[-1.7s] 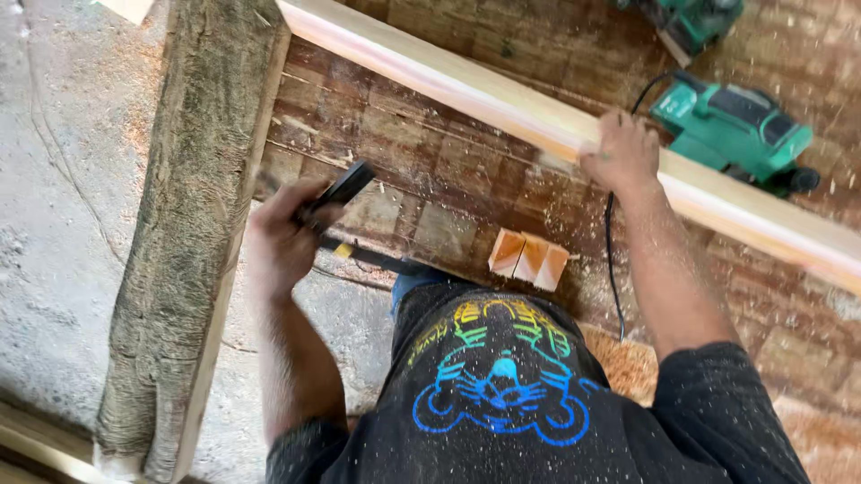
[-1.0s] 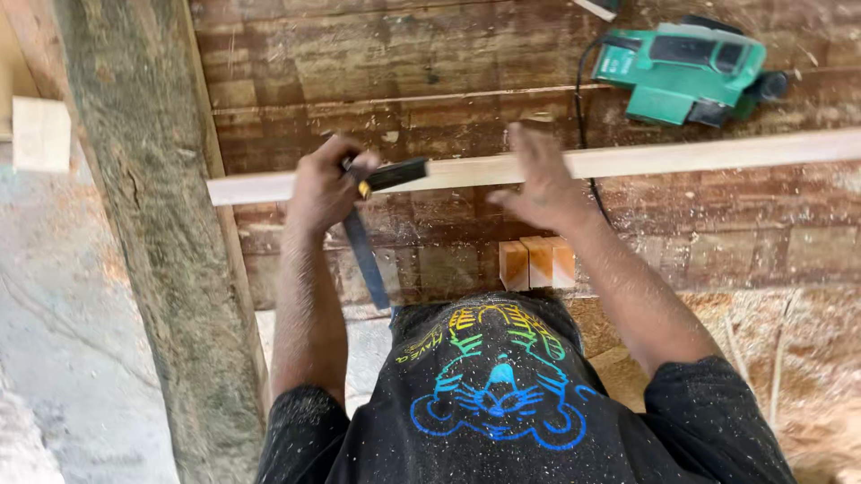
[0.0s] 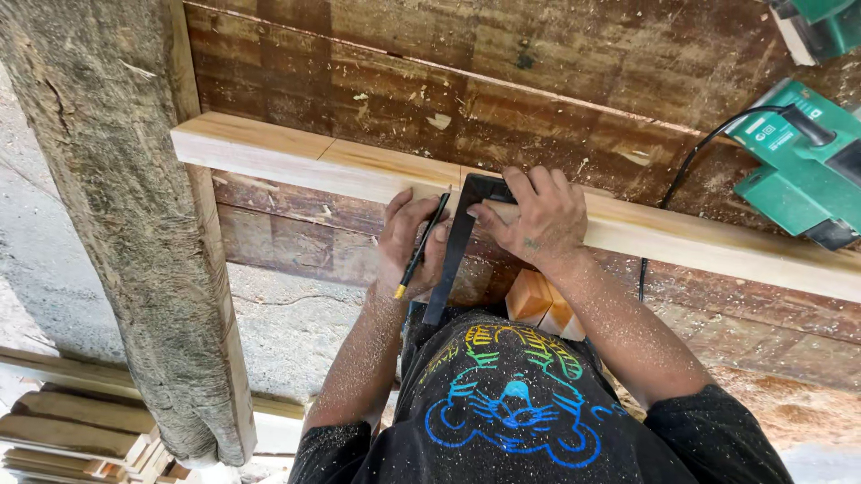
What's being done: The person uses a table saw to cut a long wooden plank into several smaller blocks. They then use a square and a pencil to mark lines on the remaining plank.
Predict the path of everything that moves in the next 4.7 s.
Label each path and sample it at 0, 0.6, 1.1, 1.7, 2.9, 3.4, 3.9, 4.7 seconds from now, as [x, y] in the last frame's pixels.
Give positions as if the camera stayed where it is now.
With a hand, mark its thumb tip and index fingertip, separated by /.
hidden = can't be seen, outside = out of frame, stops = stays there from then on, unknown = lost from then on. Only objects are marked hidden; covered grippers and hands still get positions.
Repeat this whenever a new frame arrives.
black try square: [461, 226] [465, 222] [468, 217] [464, 225] [351, 193] [346, 189] [459, 204] [737, 431]
black pencil with yellow end: [422, 243] [431, 254] [433, 258] [381, 278] [317, 237] [308, 224] [283, 228] outside
left hand: [439, 224]/[433, 208] [447, 231]/[446, 222] [449, 230]/[450, 219] [404, 237]/[409, 236] [334, 206]/[331, 196] [330, 196]/[326, 193] [301, 196]/[304, 181] outside
right hand: [469, 212]/[509, 174] [468, 212]/[512, 183] [468, 213]/[511, 177] [472, 210]/[516, 177] [357, 183]/[392, 146] [355, 177]/[389, 139] [496, 182]/[528, 164] [782, 450]/[760, 430]

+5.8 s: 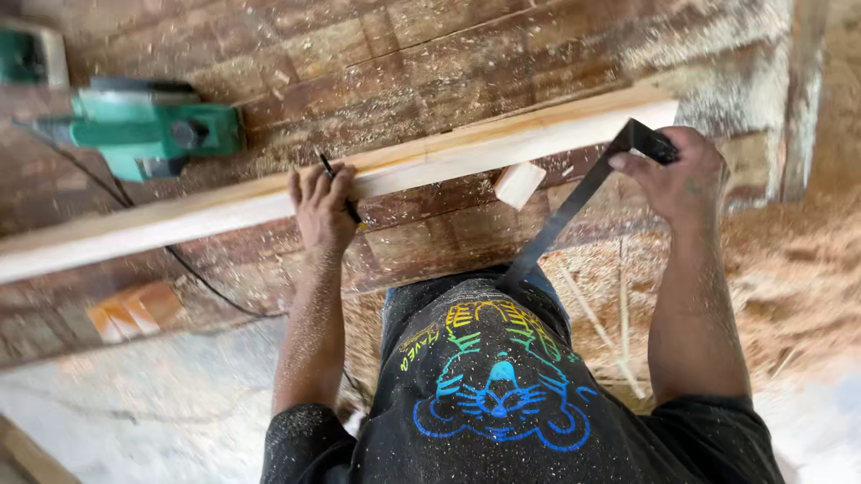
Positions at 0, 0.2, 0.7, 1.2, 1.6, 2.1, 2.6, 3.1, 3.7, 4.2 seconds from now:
black try square: [592, 181] [531, 153] [493, 146] [505, 150] [510, 148] [506, 154] [505, 150] [505, 149] [505, 147] [583, 84]
black pencil with yellow end: [339, 187] [314, 191] [324, 193] [435, 166] [426, 168] [464, 167] [485, 183] [494, 180] [489, 181] [355, 273]
left hand: [348, 181]/[352, 167] [319, 187]/[325, 172] [348, 192]/[312, 157] [438, 152]/[434, 143] [430, 158]/[423, 141] [471, 163]/[460, 140] [489, 176]/[481, 147] [497, 166]/[487, 139] [488, 166]/[487, 150] [358, 250]/[357, 239]
right hand: [605, 153]/[646, 134] [550, 115]/[573, 102] [493, 121]/[512, 97] [508, 123]/[531, 104] [511, 120]/[530, 102] [506, 129]/[527, 101] [504, 124]/[527, 101] [502, 128]/[528, 99] [504, 121]/[530, 98] [630, 23]/[621, 42]

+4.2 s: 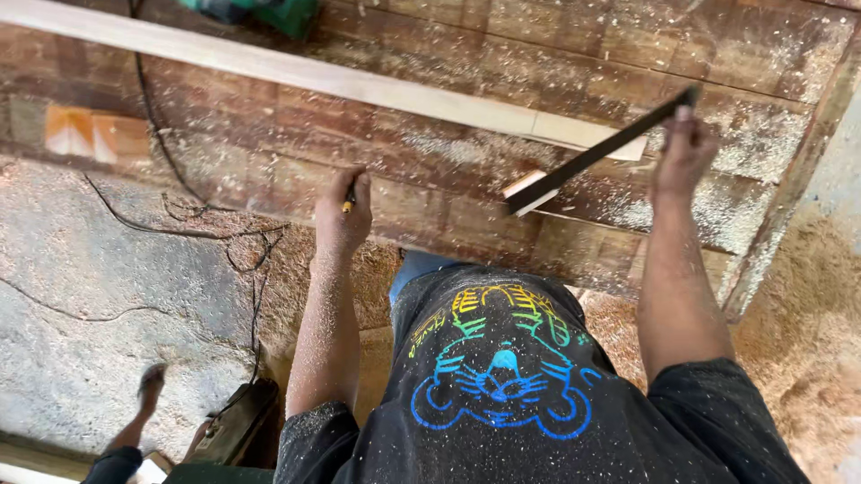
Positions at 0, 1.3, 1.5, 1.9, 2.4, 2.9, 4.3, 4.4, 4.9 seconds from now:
black try square: [619, 140] [437, 189] [434, 191] [433, 192] [434, 191] [434, 190] [699, 151] [708, 152] [708, 152]
black pencil with yellow end: [350, 199] [363, 133] [368, 134] [391, 158] [394, 166] [388, 157] [322, 181] [322, 197] [289, 243]
left hand: [364, 178]/[367, 170] [372, 129]/[370, 110] [376, 131]/[375, 109] [398, 154]/[396, 132] [405, 157]/[409, 137] [399, 144]/[404, 135] [334, 177]/[334, 158] [331, 192]/[332, 174] [298, 241]/[288, 221]
right hand: [680, 104]/[662, 122] [441, 127]/[470, 120] [436, 125]/[466, 117] [432, 129]/[465, 122] [431, 130]/[463, 120] [432, 129]/[464, 121] [647, 194]/[712, 197] [583, 198]/[640, 155] [560, 185]/[587, 120]

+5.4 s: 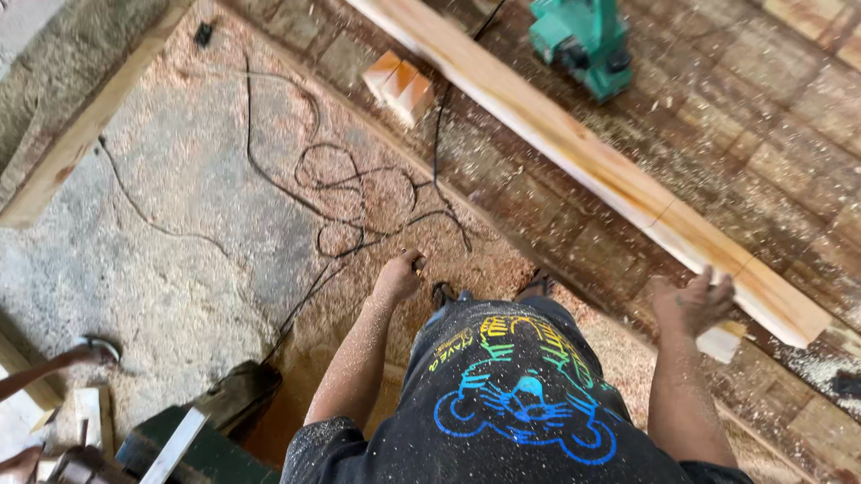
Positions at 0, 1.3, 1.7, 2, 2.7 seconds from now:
black pencil with yellow end: [416, 265] [340, 151] [368, 60] [391, 65] hidden
small wooden block: [722, 340] [415, 97] [412, 94] [418, 99] [425, 105]
left hand: [424, 261]/[423, 257] [352, 157]/[349, 136] [365, 88]/[393, 37] [377, 85]/[410, 61] [339, 149]/[343, 98]
right hand: [658, 284]/[721, 274] [397, 100]/[451, 61] [399, 126]/[428, 73] [389, 125]/[424, 65] [406, 112]/[457, 83]

